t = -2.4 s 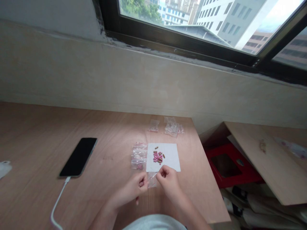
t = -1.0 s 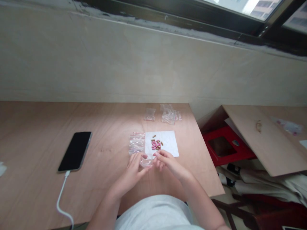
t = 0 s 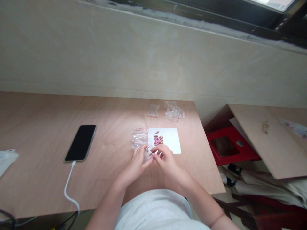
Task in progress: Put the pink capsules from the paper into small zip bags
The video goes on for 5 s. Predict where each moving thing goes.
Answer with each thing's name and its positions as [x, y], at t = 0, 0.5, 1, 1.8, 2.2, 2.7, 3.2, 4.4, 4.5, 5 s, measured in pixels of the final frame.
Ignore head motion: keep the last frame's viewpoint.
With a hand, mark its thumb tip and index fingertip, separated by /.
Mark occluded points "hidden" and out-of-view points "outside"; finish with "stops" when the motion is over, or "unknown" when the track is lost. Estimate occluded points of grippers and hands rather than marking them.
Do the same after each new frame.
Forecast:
right hand: [155, 154]/[152, 152] [162, 148]/[163, 147] [159, 149]/[158, 148] [164, 142]/[163, 141] [163, 142]/[163, 141] [163, 141]/[164, 141] [163, 140]/[164, 141] [162, 143]/[160, 142] stops

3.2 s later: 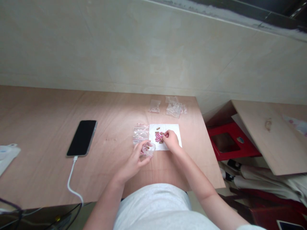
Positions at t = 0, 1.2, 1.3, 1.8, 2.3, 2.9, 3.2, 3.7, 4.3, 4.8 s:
right hand: [164, 136]/[165, 137] [163, 139]/[161, 138] [165, 138]/[164, 137] [164, 139]/[162, 137] [165, 138]/[164, 139] [163, 138]/[163, 139] [163, 139]/[163, 139] [166, 138]/[166, 139] [168, 142]/[168, 143] [169, 143]/[169, 144]

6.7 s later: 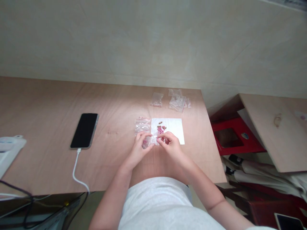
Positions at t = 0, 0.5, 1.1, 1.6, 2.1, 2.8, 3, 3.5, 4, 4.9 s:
small clear zip bag: [150, 141] [151, 139] [151, 139] [154, 139] [155, 143] [157, 145] [157, 141] [155, 146] [157, 151] [155, 149]
left hand: [153, 144]/[152, 137] [153, 143]/[152, 136] [153, 143]/[153, 136] [152, 143]/[150, 136] [147, 146]/[145, 144] [153, 140]/[155, 140] [153, 140]/[155, 141] [154, 147]/[156, 149] [156, 149]/[157, 154] [156, 148]/[154, 155]
right hand: [159, 139]/[158, 138] [165, 138]/[165, 138] [161, 137]/[160, 138] [163, 139]/[162, 138] [169, 138]/[167, 134] [168, 141]/[163, 134] [163, 143]/[161, 135] [158, 146]/[158, 144] [158, 148]/[158, 149] [157, 149]/[157, 149]

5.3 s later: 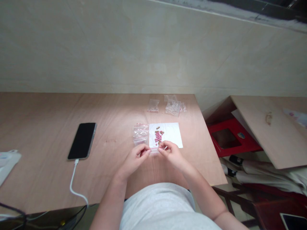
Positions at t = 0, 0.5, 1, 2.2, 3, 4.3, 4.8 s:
small clear zip bag: [154, 152] [154, 153] [152, 156] [149, 160] [149, 159] [145, 161] [145, 161]
small clear zip bag: hidden hidden hidden [171, 107] [171, 107] [180, 119] [150, 157]
left hand: [151, 151]/[151, 154] [152, 152]/[152, 154] [153, 154]/[153, 158] [150, 159]/[149, 165] [144, 154]/[142, 159] [128, 147]/[130, 148] [152, 160]/[154, 162]
right hand: [160, 150]/[160, 150] [159, 152]/[158, 154] [153, 154]/[154, 155] [156, 156]/[158, 156] [155, 152]/[158, 152] [179, 118]/[181, 123] [148, 158]/[153, 162]

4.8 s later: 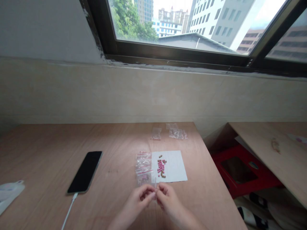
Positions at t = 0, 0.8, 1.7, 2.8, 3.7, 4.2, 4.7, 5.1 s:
small clear zip bag: [154, 190] [150, 192] [157, 195] [149, 186] [149, 182] [149, 181] stops
left hand: [157, 194]/[159, 196] [150, 192]/[147, 195] [152, 198]/[157, 196] [152, 191]/[153, 181] [152, 187]/[151, 178] [152, 185]/[152, 177] stops

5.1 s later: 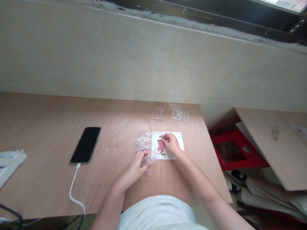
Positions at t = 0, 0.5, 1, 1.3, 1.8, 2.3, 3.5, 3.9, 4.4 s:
right hand: [164, 140]/[163, 140] [160, 148]/[159, 149] [164, 151]/[164, 151] [163, 150]/[163, 150] [165, 150]/[164, 148] [164, 149]/[163, 148] [178, 132]/[178, 130] [173, 134]/[172, 135] [166, 148]/[165, 146]

